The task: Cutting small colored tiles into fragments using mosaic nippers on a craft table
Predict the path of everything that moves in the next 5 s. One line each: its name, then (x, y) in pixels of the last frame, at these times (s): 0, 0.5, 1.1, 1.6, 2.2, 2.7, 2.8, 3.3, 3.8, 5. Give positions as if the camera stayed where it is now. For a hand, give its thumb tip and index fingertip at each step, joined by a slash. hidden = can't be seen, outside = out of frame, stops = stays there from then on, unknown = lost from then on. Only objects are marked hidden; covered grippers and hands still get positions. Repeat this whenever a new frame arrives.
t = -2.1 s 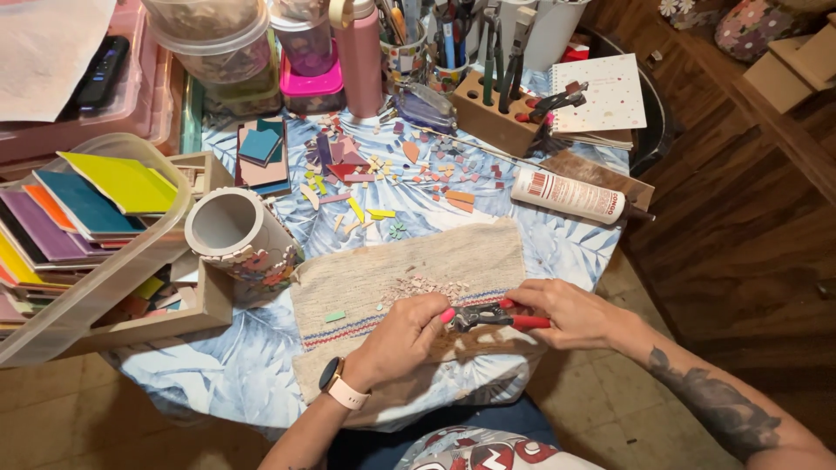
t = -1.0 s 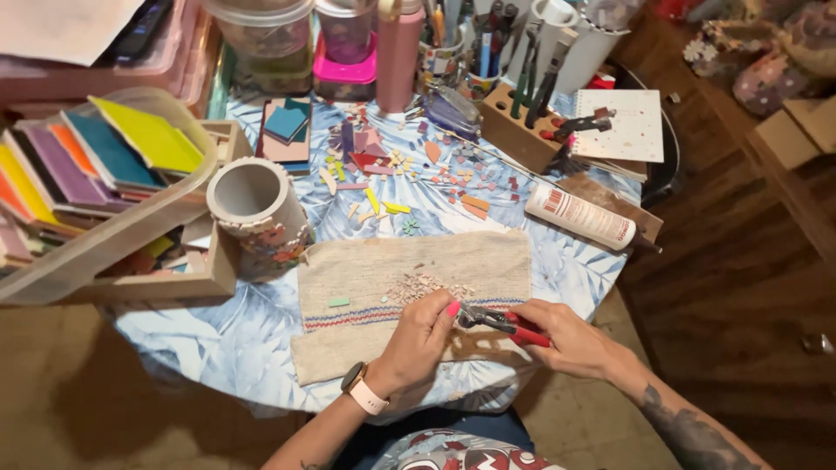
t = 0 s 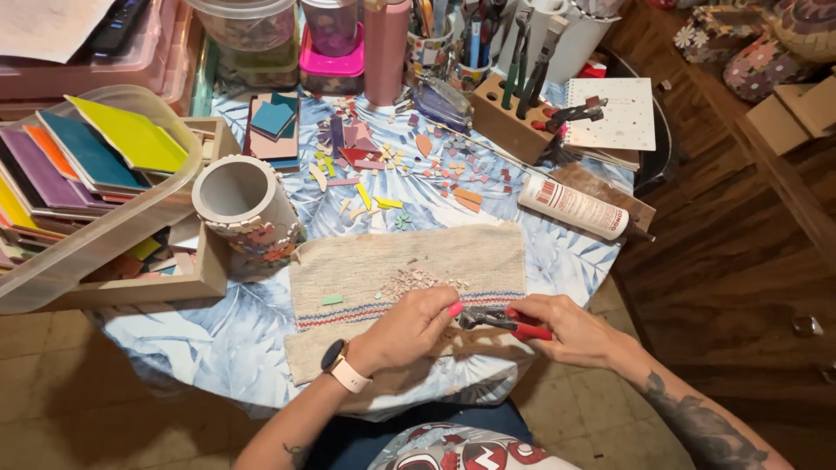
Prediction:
right hand: (526, 339)/(504, 312) (519, 345)/(501, 323) (521, 345)/(509, 328) (521, 345)/(502, 317) (527, 344)/(514, 328) (529, 341)/(513, 317) (528, 340)/(517, 323) (524, 339)/(509, 317) (526, 339)/(519, 323) (524, 337)/(511, 314)

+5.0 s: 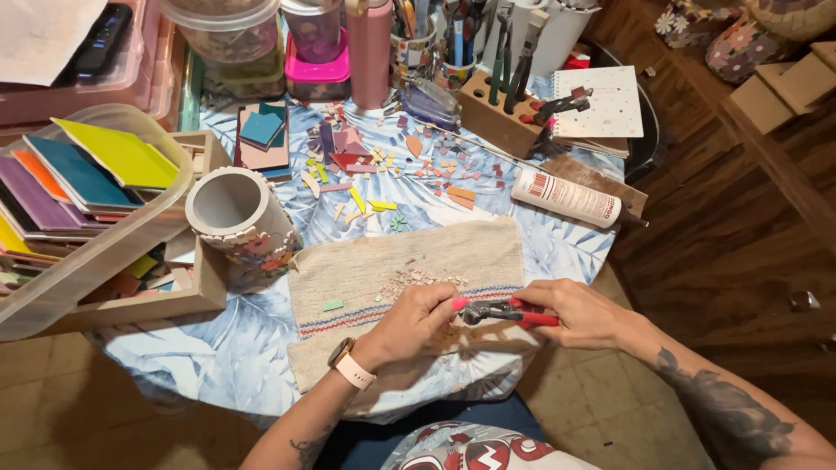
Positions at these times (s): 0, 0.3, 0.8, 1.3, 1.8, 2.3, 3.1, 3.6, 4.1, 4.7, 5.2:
right hand: (528, 329)/(514, 307) (525, 327)/(512, 305) (529, 330)/(518, 314) (526, 326)/(519, 315) (530, 324)/(529, 323) (521, 328)/(515, 323) (528, 327)/(514, 318) (524, 323)/(537, 328) (525, 327)/(516, 310) (530, 327)/(522, 322) (530, 333)/(517, 318)

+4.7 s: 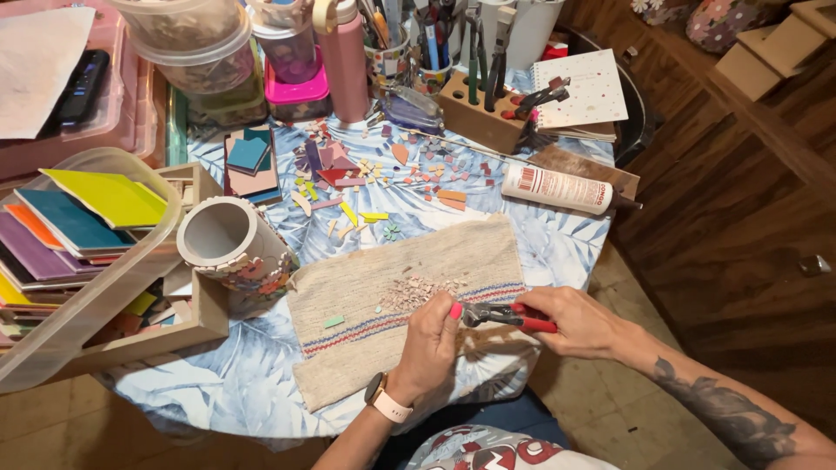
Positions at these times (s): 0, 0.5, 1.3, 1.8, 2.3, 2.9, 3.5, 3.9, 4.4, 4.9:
red-handled mosaic nippers: (512, 315) (509, 316) (509, 315) (506, 318) (504, 319) (507, 276) (518, 285) stops
small mint green tile fragment: hidden hidden hidden hidden hidden hidden hidden (377, 229) (390, 219) (394, 224)
left hand: (457, 307)/(449, 328) (456, 310)/(448, 331) (454, 310)/(453, 329) (451, 308)/(449, 332) (449, 306)/(448, 328) (409, 278)/(403, 308) (380, 231)/(392, 251) (371, 230)/(386, 243) (373, 247)/(377, 250) (377, 249)/(378, 258)
right hand: (530, 322)/(521, 317) (530, 328)/(516, 314) (527, 326)/(520, 317) (533, 326)/(536, 330) (528, 330)/(513, 310) (502, 295)/(520, 254) (398, 238)/(397, 225) (385, 229)/(380, 224) (395, 222)/(395, 216) (401, 230)/(400, 219)

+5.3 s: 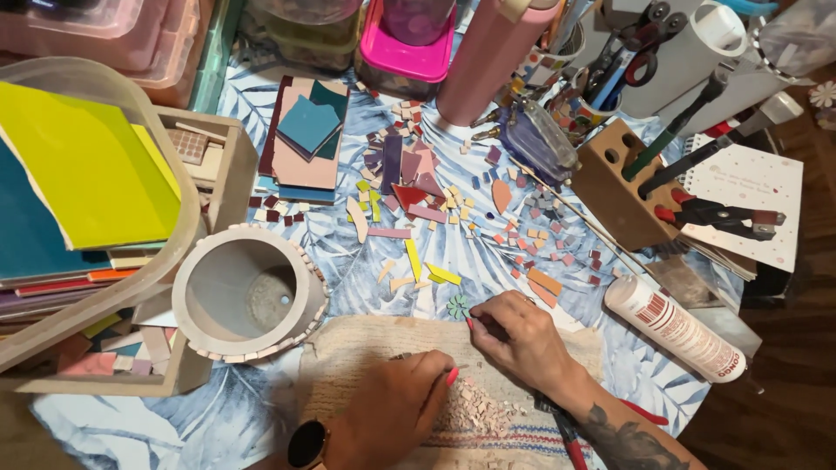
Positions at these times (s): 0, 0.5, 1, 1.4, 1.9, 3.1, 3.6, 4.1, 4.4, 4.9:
left hand: (452, 377)/(447, 379) (452, 378)/(443, 384) (454, 380)/(447, 382) (450, 377)/(443, 378) (451, 379)/(444, 381) (458, 365)/(455, 329) stops
right hand: (472, 324)/(477, 312) (471, 323)/(476, 313) (471, 322)/(475, 312) (470, 326)/(468, 312) (471, 328)/(468, 314) (480, 315)/(479, 301) (485, 308)/(476, 293) (483, 310)/(474, 292) (483, 310)/(474, 293) (484, 311)/(479, 297)

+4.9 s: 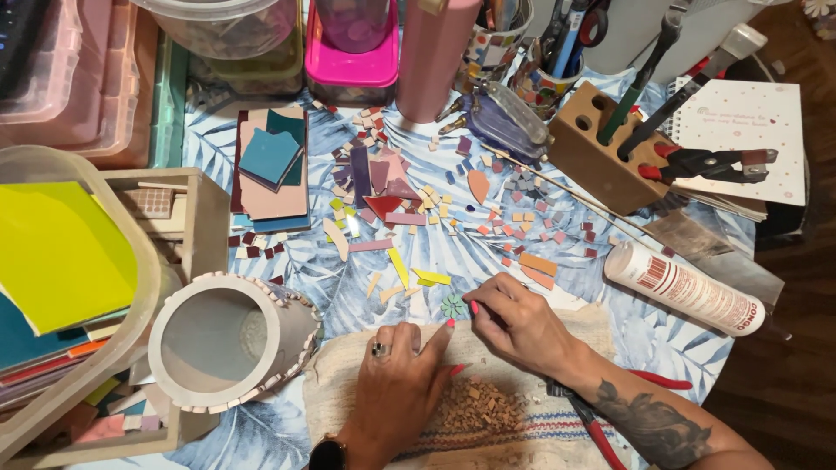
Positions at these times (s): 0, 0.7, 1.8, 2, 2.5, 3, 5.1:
red-handled mosaic nippers: (592, 403) (594, 405) (599, 396) (600, 400) (597, 386) (592, 379) (592, 379)
left hand: (458, 363)/(449, 324) (373, 423)/(366, 393) outside/(407, 450) (385, 309)/(401, 278) (449, 384)/(445, 349) outside unknown
right hand: (474, 308)/(467, 295) (595, 425)/(602, 424) outside outside outside outside outside

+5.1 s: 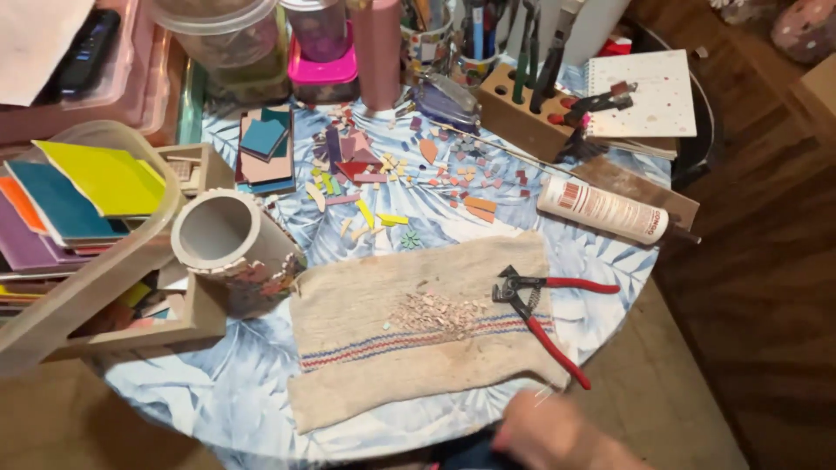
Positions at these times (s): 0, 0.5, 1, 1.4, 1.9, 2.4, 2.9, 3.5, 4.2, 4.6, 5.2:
red-handled mosaic nippers: (536, 299) (536, 299) (536, 299) (536, 299) (553, 291) (596, 258) (545, 270) (544, 268) (534, 285) (506, 315) (502, 317)
small yellow tile piece: (388, 225) (388, 225) (388, 225) (388, 225) (388, 225) (388, 225) (388, 225) (405, 254) (432, 302) (441, 316) (452, 323)
right hand: (501, 441)/(496, 443) outside (605, 403)/(617, 404) (557, 408)/(546, 380) (552, 323)/(570, 325) (625, 286)/(617, 305) (551, 287)/(571, 293) (549, 284)/(571, 300) (541, 298)/(527, 280) (530, 325)/(522, 316) (526, 328)/(527, 331)

